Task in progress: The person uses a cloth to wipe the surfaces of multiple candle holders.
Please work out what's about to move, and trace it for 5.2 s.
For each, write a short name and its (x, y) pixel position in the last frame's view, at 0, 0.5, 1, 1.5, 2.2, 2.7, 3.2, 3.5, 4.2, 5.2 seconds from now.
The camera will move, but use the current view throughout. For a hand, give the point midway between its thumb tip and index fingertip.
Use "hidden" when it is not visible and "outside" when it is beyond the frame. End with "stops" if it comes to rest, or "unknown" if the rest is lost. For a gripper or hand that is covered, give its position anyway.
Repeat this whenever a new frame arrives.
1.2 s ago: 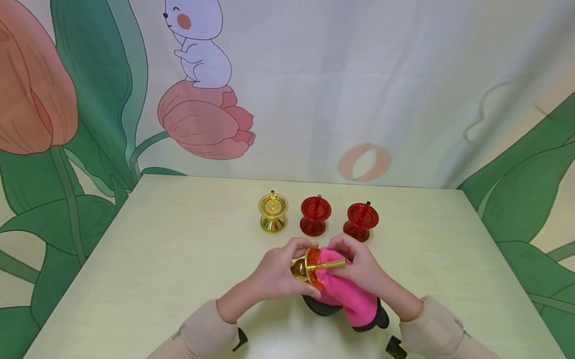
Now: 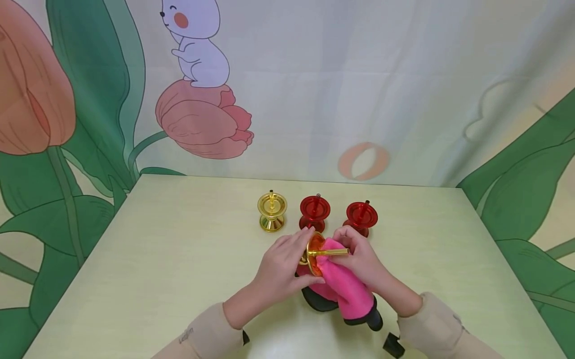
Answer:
tall gold candle holder: (313, 254) (309, 265) (313, 251) (310, 256) (311, 261) (310, 255) (308, 273) (302, 260) (296, 237) (308, 245)
pink cloth with black trim: (344, 284) (346, 289) (344, 281) (342, 289) (346, 286) (344, 287) (352, 279) (344, 260) (320, 271) (329, 271)
left hand: (318, 251) (317, 257) (314, 243) (316, 252) (314, 246) (316, 251) (315, 263) (305, 244) (291, 225) (295, 222)
right hand: (326, 243) (324, 249) (328, 240) (323, 245) (326, 245) (325, 244) (327, 241) (338, 228) (323, 237) (327, 235)

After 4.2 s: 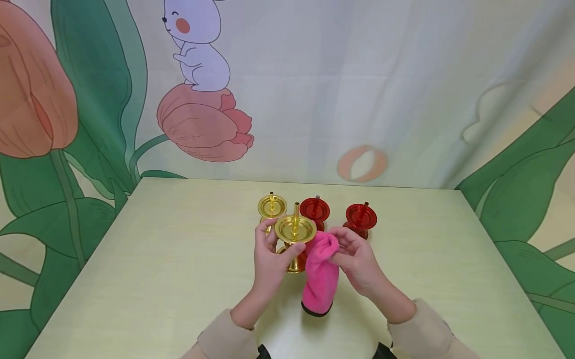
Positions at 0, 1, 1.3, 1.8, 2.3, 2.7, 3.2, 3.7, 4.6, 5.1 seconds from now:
tall gold candle holder: (296, 238) (308, 246) (305, 242) (305, 244) (306, 253) (309, 242) (306, 243) (308, 257) (255, 222) (236, 212)
pink cloth with black trim: (320, 272) (328, 272) (327, 271) (327, 274) (331, 280) (330, 272) (328, 275) (335, 282) (398, 246) (447, 228)
left hand: (291, 227) (295, 224) (294, 224) (301, 227) (299, 227) (299, 225) (303, 226) (304, 235) (252, 207) (237, 199)
right hand: (323, 238) (326, 236) (325, 235) (324, 239) (328, 241) (330, 236) (328, 239) (325, 240) (403, 215) (448, 198)

